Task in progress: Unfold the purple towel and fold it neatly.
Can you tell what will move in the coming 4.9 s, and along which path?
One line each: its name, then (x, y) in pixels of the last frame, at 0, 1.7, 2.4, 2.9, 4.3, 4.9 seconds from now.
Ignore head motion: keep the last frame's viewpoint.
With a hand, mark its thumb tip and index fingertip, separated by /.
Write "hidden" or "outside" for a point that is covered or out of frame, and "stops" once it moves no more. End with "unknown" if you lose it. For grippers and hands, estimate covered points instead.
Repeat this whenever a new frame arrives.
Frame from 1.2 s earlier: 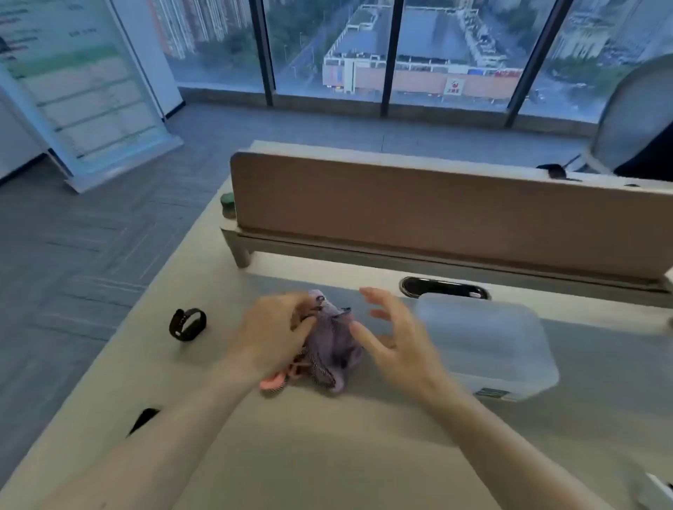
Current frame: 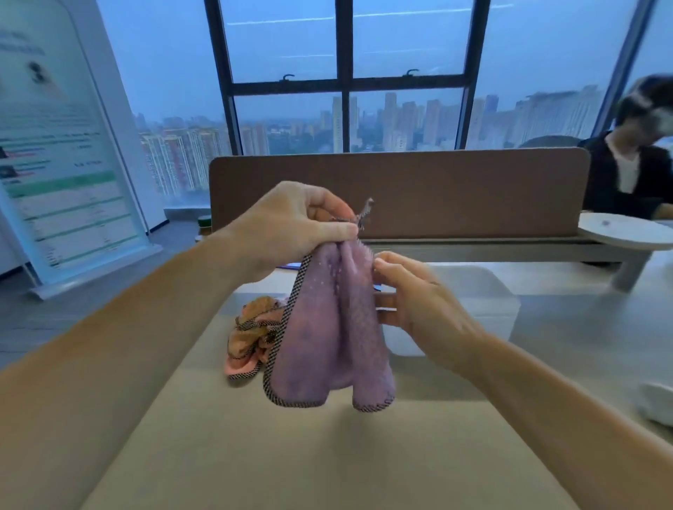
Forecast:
purple towel: (330, 328) (310, 399) (266, 485) outside (355, 485) (352, 472)
left hand: (360, 229)/(357, 225) (389, 296)/(393, 226) (342, 325)/(306, 353) (203, 426)/(228, 424) (337, 424)/(332, 370) outside
right hand: (371, 264)/(353, 278) (341, 223)/(322, 215) (327, 363)/(345, 338) (520, 411)/(503, 406) (351, 450)/(360, 386) outside

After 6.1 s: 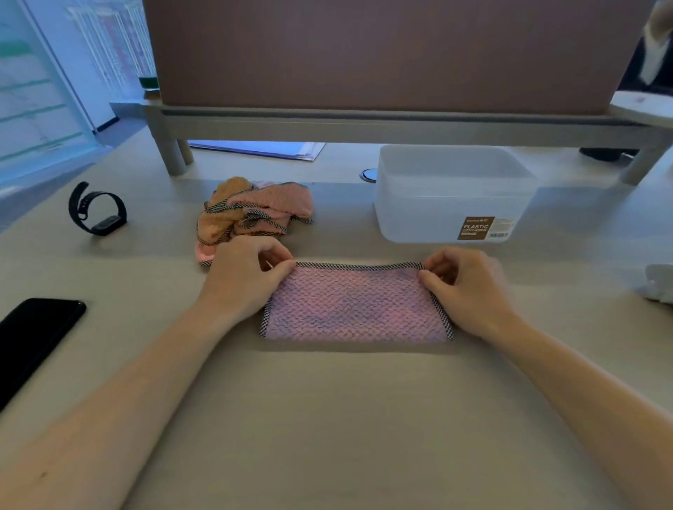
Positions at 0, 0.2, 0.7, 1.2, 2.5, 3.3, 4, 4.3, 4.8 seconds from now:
purple towel: (355, 304) (355, 301) (358, 294) (363, 299) (361, 302) (426, 306) (418, 299) stops
left hand: (294, 263)/(294, 265) (297, 258)/(297, 259) (291, 249)/(296, 250) (305, 261)/(300, 262) (320, 275)/(298, 267) (445, 260)/(436, 260) (392, 262)/(396, 251) (398, 259)/(395, 236) (390, 271)/(404, 241)
right hand: (420, 272)/(423, 273) (425, 264)/(426, 268) (429, 260)/(428, 265) (429, 270)/(428, 264) (364, 292)/(389, 239) (433, 255)/(430, 278) (436, 283)/(438, 268) (441, 282)/(452, 258) (433, 294)/(428, 250)

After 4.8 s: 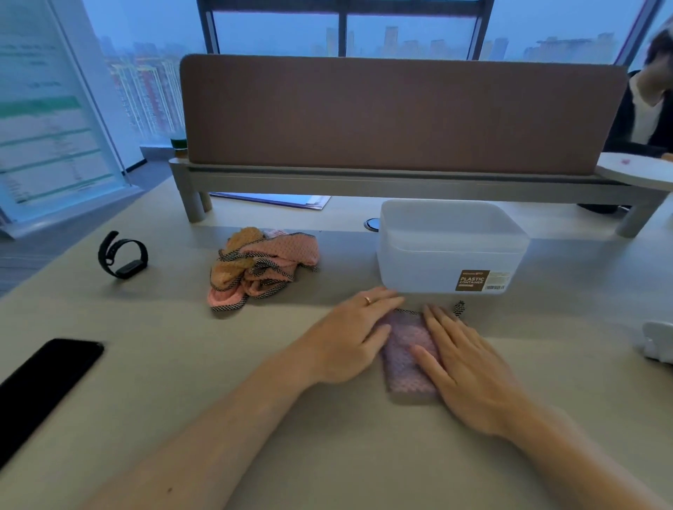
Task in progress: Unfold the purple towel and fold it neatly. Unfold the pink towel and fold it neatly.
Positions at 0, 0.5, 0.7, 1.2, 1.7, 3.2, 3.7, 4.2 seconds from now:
purple towel: (412, 355) (494, 336) (502, 340) (505, 362) stops
pink towel: (282, 254) (291, 255) (288, 235) (337, 329) (370, 278) (349, 298) (331, 400) (330, 404)
left hand: (388, 323)/(402, 294) (273, 247)/(273, 242) (278, 201)/(281, 204) (368, 152)/(354, 149) (313, 189)/(379, 168) (94, 178)/(170, 216) (273, 300)/(271, 290) (301, 335)/(298, 291)
right hand: (427, 350)/(426, 303) (412, 344)/(424, 291) (408, 353)/(422, 300) (352, 175)/(376, 126) (317, 209)/(369, 156) (600, 128)/(560, 144) (415, 299)/(420, 276) (360, 353)/(374, 293)

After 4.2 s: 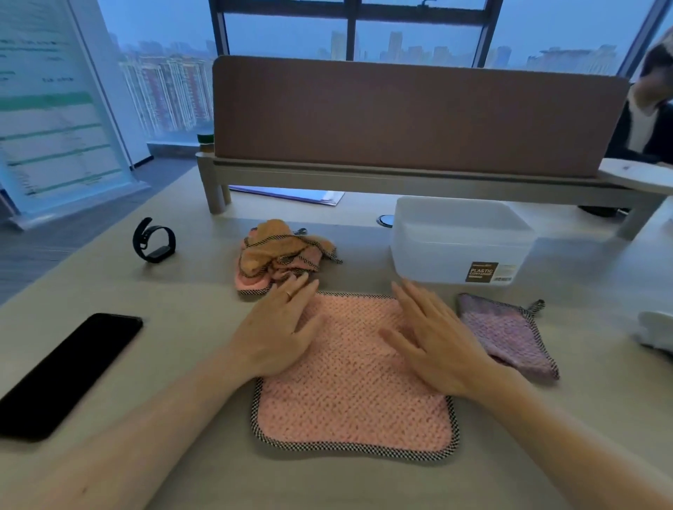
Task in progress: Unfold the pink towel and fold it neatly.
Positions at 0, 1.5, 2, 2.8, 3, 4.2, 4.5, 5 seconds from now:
pink towel: (352, 376) (356, 335) (354, 330) (355, 325) (358, 315) (402, 336) (441, 295) (525, 299)
left hand: (326, 313)/(321, 275) (298, 293)/(296, 288) (296, 294)/(296, 294) (308, 276)/(304, 270) (330, 249)/(338, 248) (398, 309)/(381, 301) (439, 269)/(427, 265) (514, 270)/(491, 255)
right hand: (382, 329)/(393, 278) (421, 302)/(420, 305) (417, 304)/(418, 303) (335, 343)/(352, 293) (360, 310)/(368, 272) (412, 331)/(402, 302) (439, 306)/(462, 256) (527, 291)/(564, 247)

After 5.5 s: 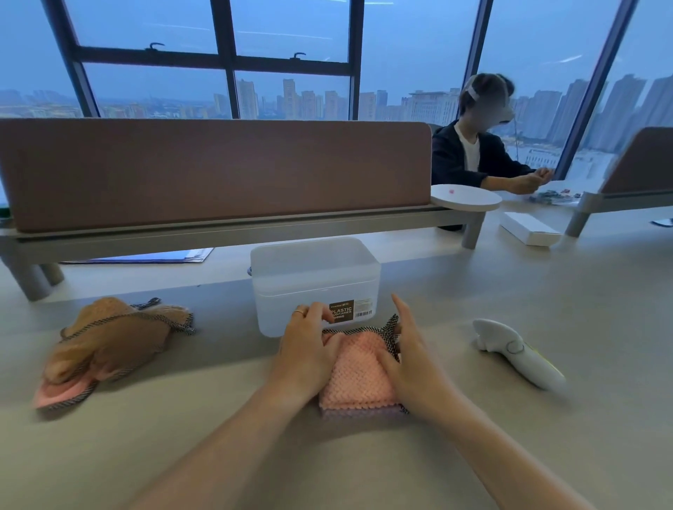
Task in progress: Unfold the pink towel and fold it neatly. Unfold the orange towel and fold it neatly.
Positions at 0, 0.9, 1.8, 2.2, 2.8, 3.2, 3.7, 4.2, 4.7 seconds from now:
orange towel: (110, 340) (119, 334) (120, 397) outside outside outside outside outside (156, 439)
left hand: (342, 330)/(336, 319) (106, 332)/(122, 311) (47, 357)/(48, 365) outside (141, 438)/(149, 393) (156, 425)/(169, 379) outside outside (51, 416)/(54, 433)
right hand: (374, 345)/(393, 289) (303, 365)/(323, 331) (219, 289)/(194, 307) (143, 413)/(143, 362) (189, 448)/(195, 383) (211, 391)/(205, 349) outside/(193, 504) outside (247, 375)/(250, 393)

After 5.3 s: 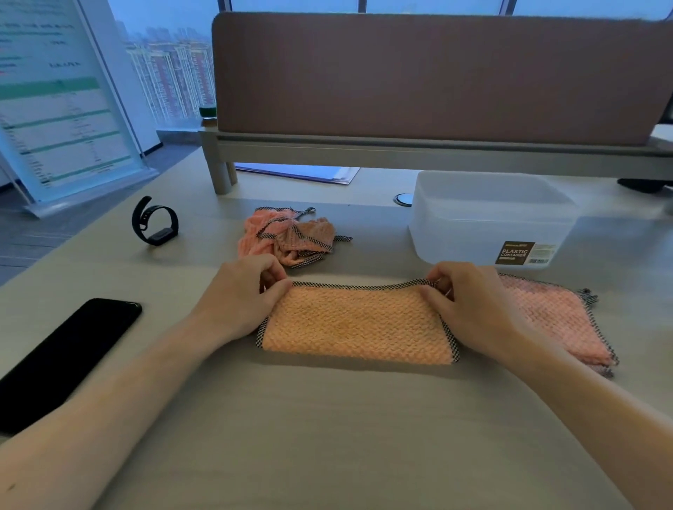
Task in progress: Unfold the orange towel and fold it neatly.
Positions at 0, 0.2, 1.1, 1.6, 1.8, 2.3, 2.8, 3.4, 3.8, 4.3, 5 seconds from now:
orange towel: (357, 324) (358, 324) (393, 320) (409, 330) (414, 322) (406, 324) (411, 330) (392, 329) (444, 276) (556, 291) (544, 314)
left hand: (290, 283)/(286, 284) (296, 285)/(288, 279) (397, 241)/(388, 240) (448, 262)/(430, 263) (424, 338)/(406, 285) (365, 343)/(380, 316) (415, 317)/(409, 274) (386, 312)/(375, 309) (439, 240)/(446, 234) (538, 253)/(515, 226) (544, 311)/(540, 275)
right hand: (420, 286)/(424, 283) (414, 285)/(424, 262) (451, 243)/(431, 244) (426, 318)/(446, 278) (436, 319)/(451, 273) (439, 324)/(446, 277) (418, 298)/(420, 260) (408, 329)/(413, 283) (469, 261)/(460, 238) (577, 273)/(615, 232) (557, 307)/(537, 278)

